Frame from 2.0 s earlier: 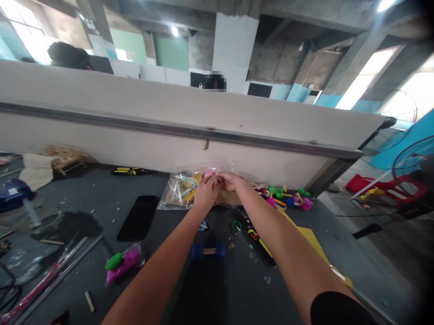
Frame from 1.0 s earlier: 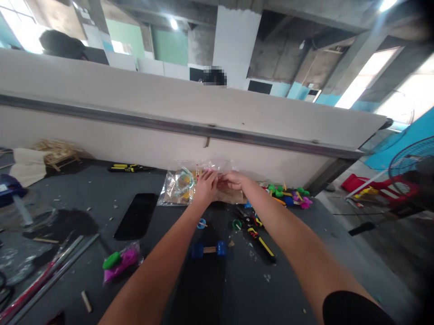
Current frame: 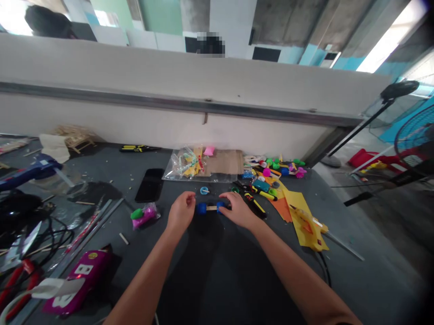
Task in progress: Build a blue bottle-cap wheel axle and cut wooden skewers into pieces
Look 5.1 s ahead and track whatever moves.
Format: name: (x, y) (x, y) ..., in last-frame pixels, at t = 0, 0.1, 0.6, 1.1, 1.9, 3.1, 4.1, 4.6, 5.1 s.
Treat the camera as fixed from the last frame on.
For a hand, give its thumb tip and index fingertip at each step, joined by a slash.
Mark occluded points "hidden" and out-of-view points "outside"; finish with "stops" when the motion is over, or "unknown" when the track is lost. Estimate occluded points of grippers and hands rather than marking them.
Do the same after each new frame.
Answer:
left hand: (193, 199)/(195, 195) (192, 207)/(197, 198) (199, 213)/(202, 202) stops

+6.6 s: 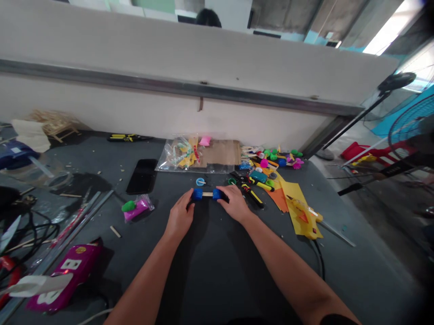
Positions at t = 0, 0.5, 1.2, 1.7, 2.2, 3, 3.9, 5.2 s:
wooden skewer: hidden hidden hidden hidden hidden hidden (277, 141) (163, 189)
left hand: (192, 204)/(194, 189) (186, 197)/(187, 190) (197, 205)/(197, 212) (252, 219)/(248, 223) (247, 208)/(243, 216) (245, 210)/(242, 218) (245, 209)/(242, 217) (173, 209)/(185, 214)
right hand: (219, 200)/(217, 188) (234, 194)/(228, 184) (259, 176)/(254, 176) (257, 154)/(253, 149) (255, 148)/(254, 151) (278, 148)/(276, 146) (298, 142)/(297, 149) (241, 149)/(240, 145)

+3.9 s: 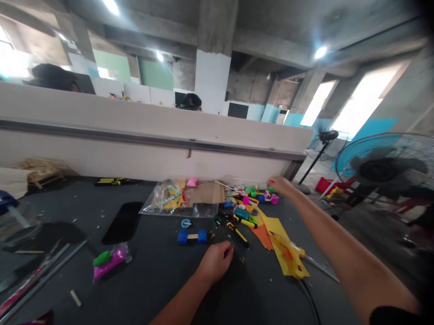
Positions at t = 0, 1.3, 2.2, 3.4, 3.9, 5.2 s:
wooden skewer: (252, 181) (150, 231) (163, 246) (186, 251) (193, 251) (194, 237)
wooden skewer: hidden hidden (172, 270) (189, 251) (195, 252) (197, 238)
left hand: (231, 249)/(228, 259) (157, 252)/(168, 258) (171, 265)/(181, 265) (187, 286)/(193, 285) (178, 278)/(187, 272) (182, 277)/(185, 271)
right hand: (268, 181)/(268, 187) (225, 188)/(224, 185) (171, 253)/(175, 250) (182, 250)/(178, 251) (198, 228)/(195, 230) (191, 239)/(191, 238)

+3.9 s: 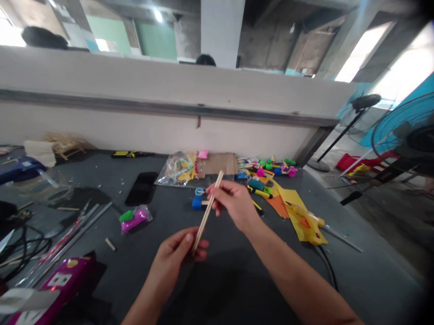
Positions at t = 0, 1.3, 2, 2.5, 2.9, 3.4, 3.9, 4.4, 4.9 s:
wooden skewer: (207, 211) (208, 199) (197, 202) (213, 198) (211, 196) (204, 193) (229, 175) (217, 178) (196, 175)
wooden skewer: (209, 212) (211, 200) (199, 202) (218, 195) (215, 199) (207, 193) (230, 176) (219, 179) (214, 175)
left hand: (194, 234)/(202, 230) (198, 233)/(200, 229) (195, 235)/(199, 240) (179, 228)/(186, 226) (193, 236)/(200, 242) (193, 236)/(196, 246) (203, 219)/(206, 216) (211, 204)/(214, 207) (197, 202)/(198, 202)
right hand: (212, 188)/(208, 191) (205, 198)/(205, 198) (202, 206)/(189, 202) (211, 190)/(210, 199) (208, 191)/(208, 197) (195, 207)/(198, 207) (214, 191)/(216, 191) (209, 199)/(209, 199) (205, 189)/(206, 189)

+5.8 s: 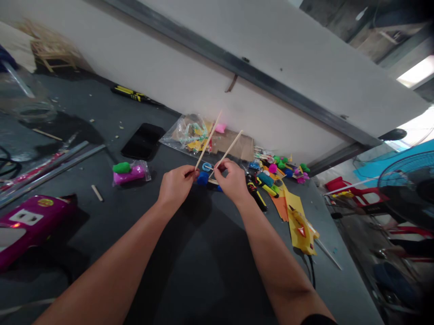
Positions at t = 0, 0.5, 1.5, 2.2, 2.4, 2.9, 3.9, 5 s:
wooden skewer: (207, 142) (208, 142) (208, 142) (219, 148) (226, 151) (236, 151) (228, 148) (225, 145)
wooden skewer: (225, 154) (223, 154) (226, 152) (225, 150) (228, 151) (237, 152) (230, 149) (227, 146)
yellow and black snips: (255, 188) (255, 188) (255, 188) hidden hidden hidden hidden (279, 191)
left hand: (197, 173)/(200, 173) (197, 173)/(199, 173) (197, 173)/(199, 173) (215, 181)/(214, 186) (217, 186)/(217, 190) (216, 182)/(217, 183) (222, 185)/(218, 183) (219, 183)/(219, 181)
right hand: (216, 169)/(214, 170) (214, 170)/(213, 171) (216, 168)/(215, 168) (213, 171)/(215, 166) (214, 168)/(213, 169) (227, 158)/(224, 162) (275, 192)/(268, 188) (290, 208)/(286, 201)

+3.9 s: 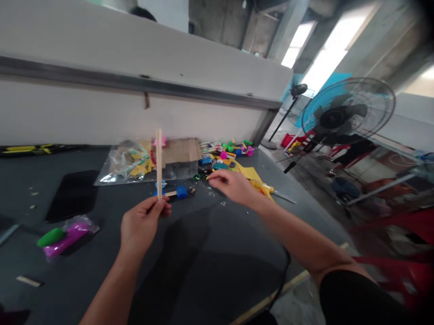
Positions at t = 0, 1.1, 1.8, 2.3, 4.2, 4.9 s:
clear plastic bag of craft pieces: (138, 162) (138, 162) (138, 162) (138, 162) (134, 161) (129, 163)
wooden skewer: (158, 165) (152, 165) (172, 177) (148, 173) (84, 183) (108, 179)
wooden skewer: (161, 165) (154, 165) (176, 176) (153, 172) (90, 180) (113, 177)
yellow and black snips: hidden (225, 177) (217, 195) (177, 214) (142, 211) (148, 209)
left hand: (167, 199)/(167, 198) (161, 200)/(165, 197) (186, 211)/(188, 214) (172, 211)/(170, 216) (127, 209)/(132, 211) (138, 208)/(144, 212)
right hand: (212, 182)/(208, 180) (233, 186)/(230, 181) (233, 215)/(225, 209) (210, 201)/(208, 205) (171, 145)/(169, 146) (189, 135)/(189, 129)

